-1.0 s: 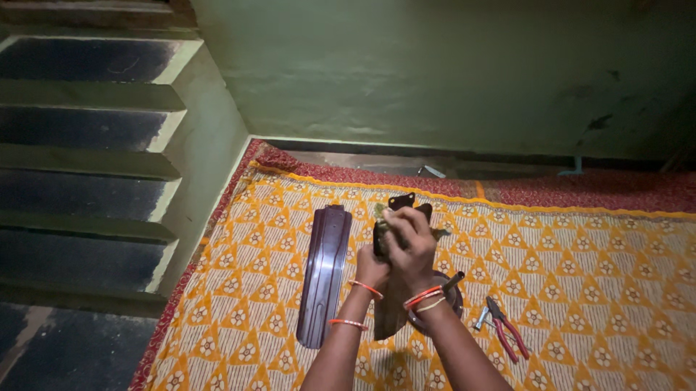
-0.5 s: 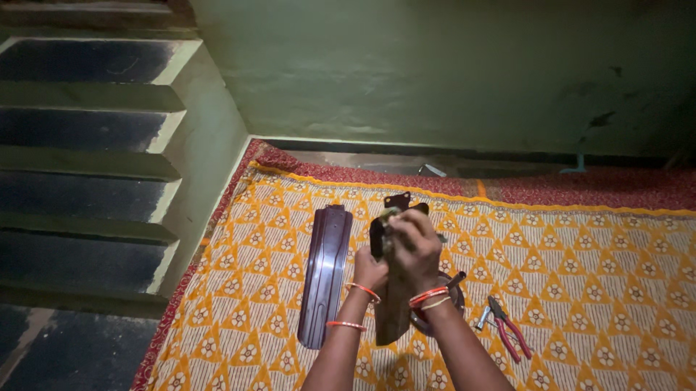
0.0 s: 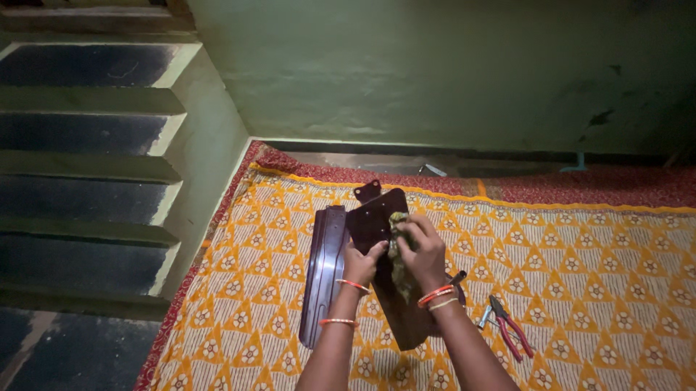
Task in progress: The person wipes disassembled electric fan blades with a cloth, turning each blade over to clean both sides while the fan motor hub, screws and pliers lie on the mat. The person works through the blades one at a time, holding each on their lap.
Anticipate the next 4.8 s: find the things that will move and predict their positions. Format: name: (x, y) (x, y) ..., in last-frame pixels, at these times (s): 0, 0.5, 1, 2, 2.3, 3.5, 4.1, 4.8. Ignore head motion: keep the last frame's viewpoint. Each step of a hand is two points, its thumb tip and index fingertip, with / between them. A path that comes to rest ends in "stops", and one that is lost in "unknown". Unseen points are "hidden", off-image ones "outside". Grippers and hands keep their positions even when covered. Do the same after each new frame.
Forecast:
dark brown fan blade: (389, 269) (390, 277) (390, 267) (388, 267) (382, 259) (369, 250) (350, 246) (330, 246)
green wiping cloth: (400, 244) (399, 227) (379, 220) (409, 260) (407, 273) (392, 300) (393, 272) (398, 325)
left hand: (386, 243)/(381, 237) (387, 243)/(383, 242) (352, 221)/(366, 224) (344, 216)/(361, 235) (335, 211)/(351, 221) (333, 212)/(311, 207) (363, 242)/(348, 241) (321, 233)/(310, 234)
right hand: (400, 236)/(402, 227) (400, 213)/(401, 202) (372, 226)/(371, 214) (363, 264)/(363, 252) (370, 281)/(369, 271) (404, 281)/(404, 269) (401, 266)/(404, 260) (390, 283)/(407, 282)

